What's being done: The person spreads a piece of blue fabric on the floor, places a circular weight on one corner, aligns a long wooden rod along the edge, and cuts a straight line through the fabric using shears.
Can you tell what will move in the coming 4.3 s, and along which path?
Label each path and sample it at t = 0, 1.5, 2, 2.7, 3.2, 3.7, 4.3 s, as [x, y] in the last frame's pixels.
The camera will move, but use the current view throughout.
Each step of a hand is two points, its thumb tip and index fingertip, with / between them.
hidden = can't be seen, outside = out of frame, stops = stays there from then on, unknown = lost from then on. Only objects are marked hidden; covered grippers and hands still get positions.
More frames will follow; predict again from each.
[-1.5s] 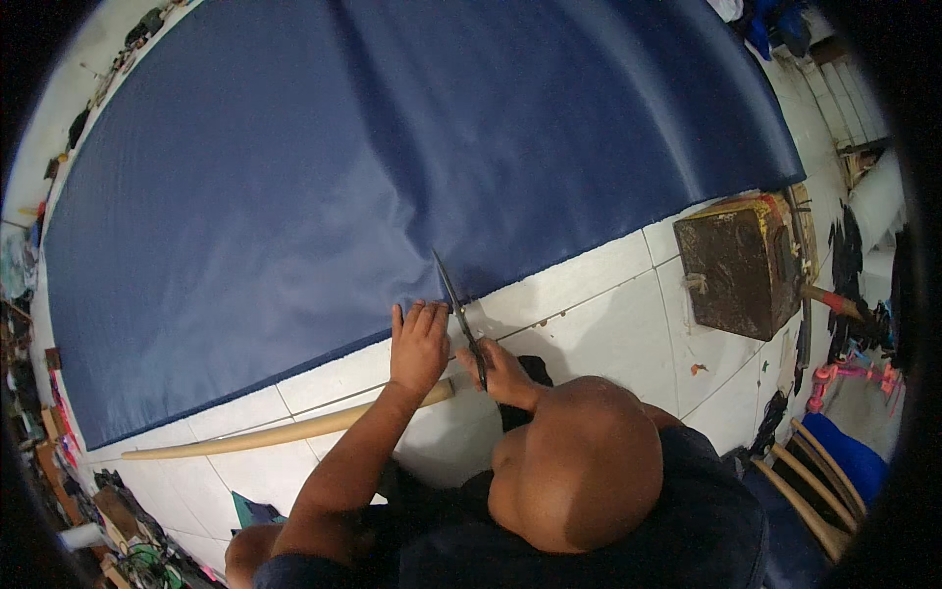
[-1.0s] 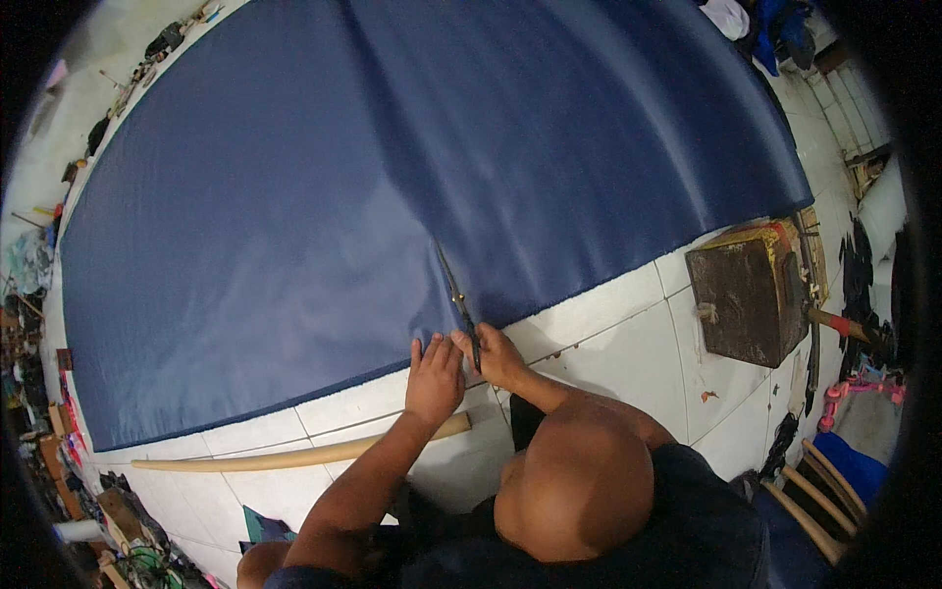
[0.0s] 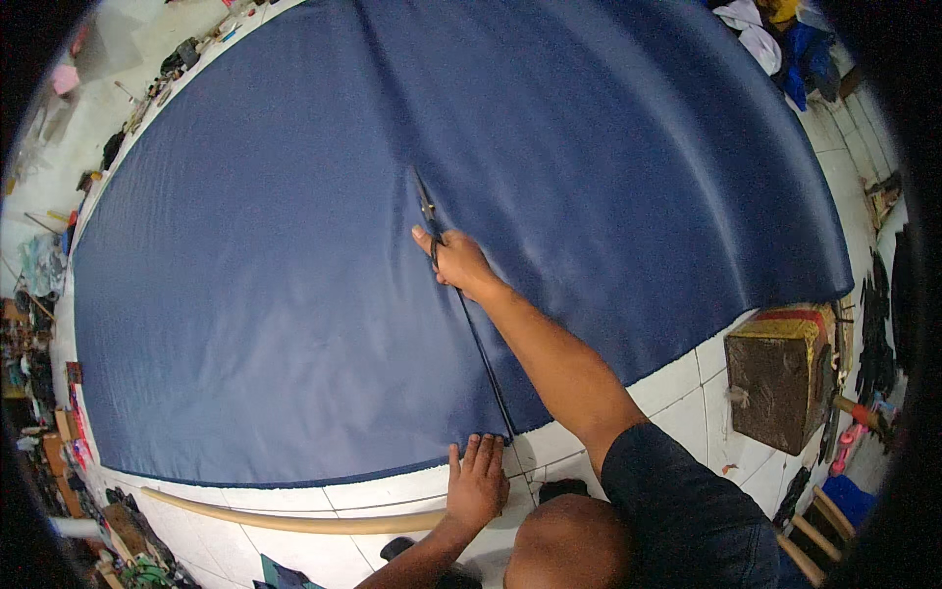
large black shears: [430, 215] [409, 165] [385, 79] [376, 53] [380, 65] [361, 17] outside
left hand: [502, 475]/[497, 441] [406, 229]/[371, 214] [412, 245]/[377, 228] [352, 111]/[338, 116] [355, 70]/[333, 65] [359, 73]/[337, 69] [364, 77]/[342, 71]
right hand: [416, 233]/[440, 266] [396, 183]/[419, 205] [371, 93]/[390, 111] [364, 62]/[381, 81] [370, 73]/[385, 90] [351, 23]/[365, 36] outside/[356, 3]

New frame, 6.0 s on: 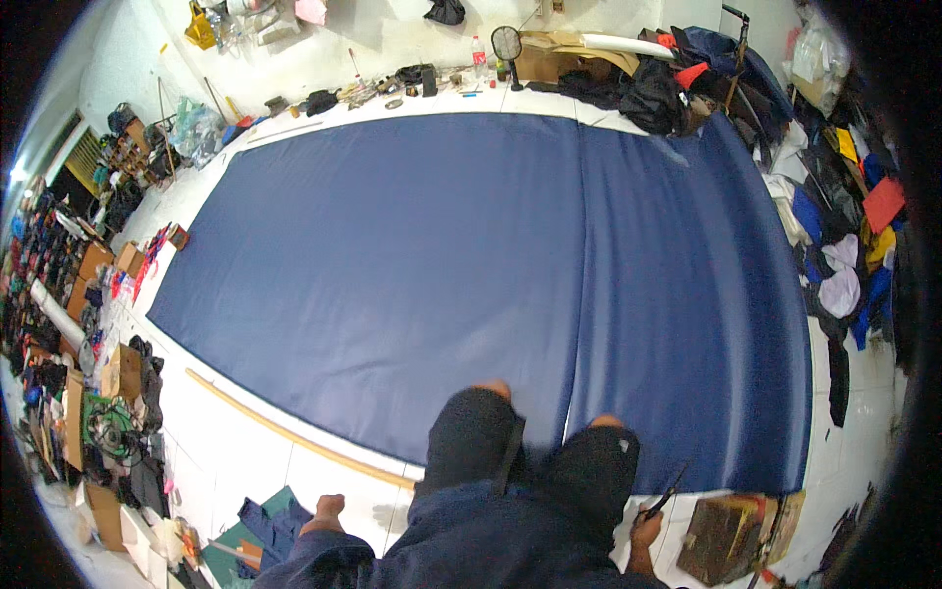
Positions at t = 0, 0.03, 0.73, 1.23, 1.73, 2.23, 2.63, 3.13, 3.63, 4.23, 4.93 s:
large black shears: [665, 495] [656, 513] [629, 558] hidden hidden hidden hidden hidden [589, 564] stops
blue fabric from a roll: [692, 302] [692, 302] [692, 302] [688, 315] [739, 243] [787, 197] [784, 133] [737, 113] [590, 61] [354, 57] [226, 93]
left hand: [342, 493]/[338, 499] [347, 499]/[342, 504] [454, 443]/[444, 418] [467, 516]/[461, 484] [616, 460]/[579, 460] [770, 241]/[732, 219] [786, 173]/[749, 152] [667, 132]/[672, 151] [468, 107]/[469, 116] [276, 99]/[285, 100] [194, 126]/[203, 128]
right hand: [639, 503]/[649, 507] [633, 518]/[643, 520] [603, 507]/[610, 505] [616, 452]/[618, 458] [786, 412]/[760, 421] [828, 416]/[808, 407] [786, 218]/[792, 235] [678, 243]/[706, 273] [250, 157]/[273, 167] [177, 228]/[190, 239] [141, 237]/[144, 252]

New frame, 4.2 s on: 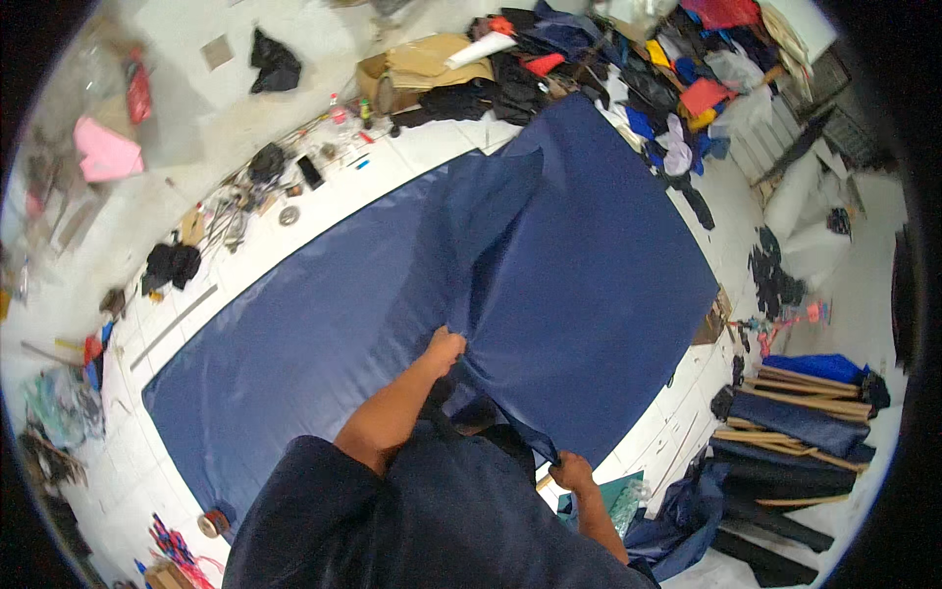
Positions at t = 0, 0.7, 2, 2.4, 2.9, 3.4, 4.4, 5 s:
blue fabric from a roll: [581, 287] [248, 466] [85, 519] [73, 520] [106, 561] [162, 552] [163, 500] [140, 472]
left hand: [465, 344]/[470, 338] [324, 452]/[335, 440] [147, 481]/[151, 474] [124, 491]/[128, 485] [122, 522]/[124, 517] [140, 515]/[144, 512] [175, 433]/[175, 427] [160, 390]/[153, 378]
right hand: [552, 471]/[558, 461] [422, 550]/[443, 545] [224, 576]/[226, 576] [192, 577]/[195, 576] outside [202, 585]/[204, 585] [271, 578]/[278, 582] outside

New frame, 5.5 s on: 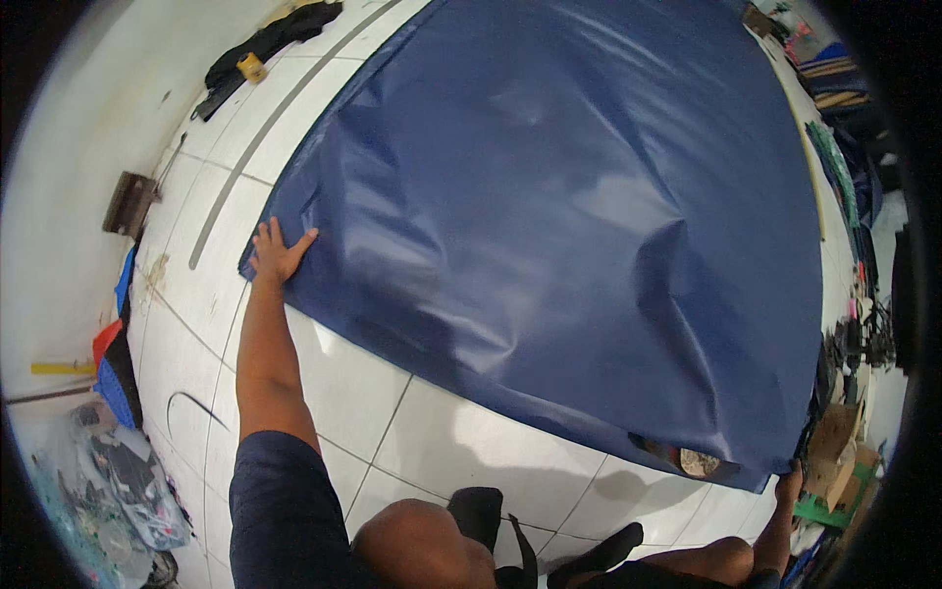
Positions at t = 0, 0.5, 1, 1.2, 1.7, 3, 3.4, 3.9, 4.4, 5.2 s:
blue fabric from a roll: [552, 221] [624, 218] [670, 187] [687, 201] [660, 186] [661, 241] [687, 259] [691, 255] [688, 262] [661, 285]
round rusty can weight: [689, 459] [689, 459] [689, 459] [689, 459] [689, 459] [634, 522] stops
left hand: [319, 235]/[274, 219] [402, 326]/[400, 344] [376, 258]/[361, 259] [401, 266]/[387, 270] [433, 286]/[438, 285] [488, 326]/[476, 336] [477, 335]/[466, 350] [457, 338]/[443, 346] [463, 361]/[452, 375] [467, 358]/[452, 377]
right hand: [791, 468]/[793, 457] [771, 462]/[783, 454] [755, 461]/[763, 441] [754, 465]/[762, 448] [709, 471]/[727, 444] [624, 529]/[638, 503] [761, 456]/[751, 470] [759, 466]/[752, 479] [754, 475]/[755, 479] [757, 480]/[761, 483]

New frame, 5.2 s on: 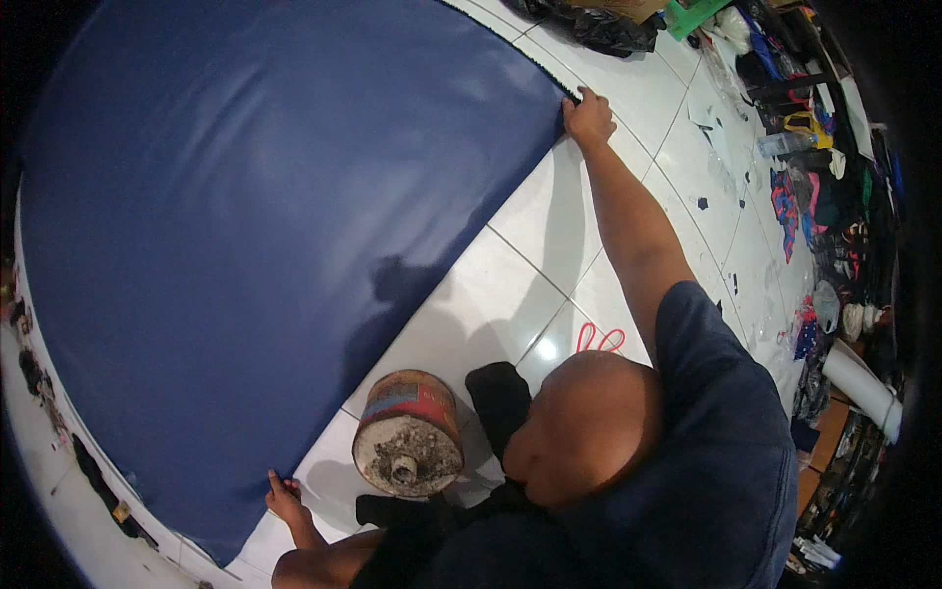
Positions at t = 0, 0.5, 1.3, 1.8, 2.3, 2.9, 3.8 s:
blue fabric from a roll: [265, 206] [254, 291] [173, 390] [173, 394] [164, 380] [225, 163] [225, 163]
left hand: [269, 468]/[281, 482] [276, 463]/[288, 475] [214, 550]/[218, 546] [228, 541]/[234, 551] [205, 505]/[199, 517] [304, 468]/[266, 453] [300, 470]/[253, 443]
right hand: [568, 103]/[580, 94] [431, 298]/[414, 281] [454, 279]/[432, 256] [469, 289]/[447, 252] [465, 296]/[444, 254] [442, 307]/[428, 265] [433, 442]/[416, 416]

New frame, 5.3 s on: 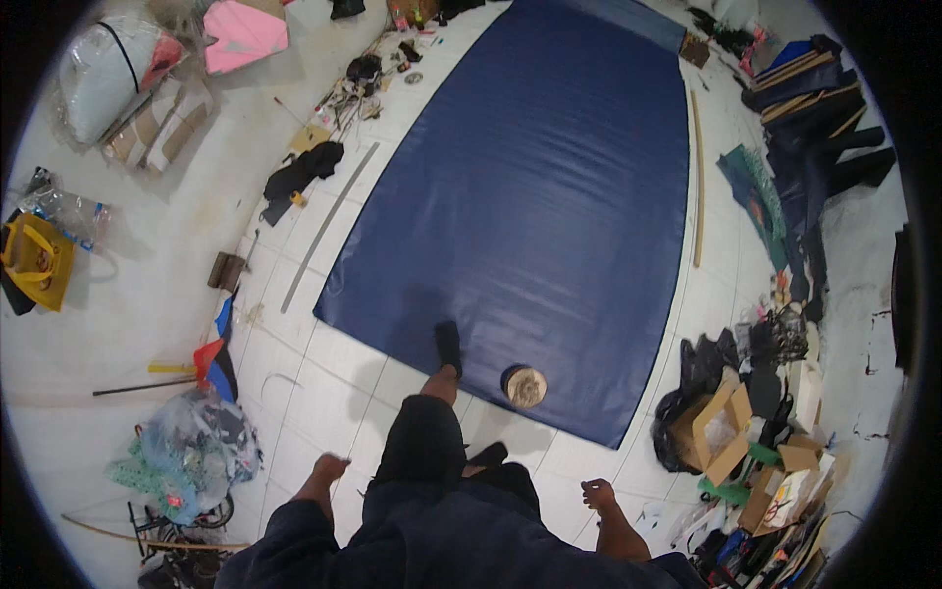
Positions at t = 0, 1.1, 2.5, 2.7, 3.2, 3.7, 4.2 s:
left hand: [355, 456]/[342, 463] [388, 217]/[390, 216] [452, 78]/[455, 78] [439, 70]/[443, 72] [451, 18]/[450, 25] [480, 10]/[482, 14] [488, 7]/[491, 13]
right hand: [582, 483]/[586, 486] [634, 211]/[638, 217] outside outside [455, 20]/[461, 24] [428, 45]/[427, 41] [440, 28]/[443, 31]

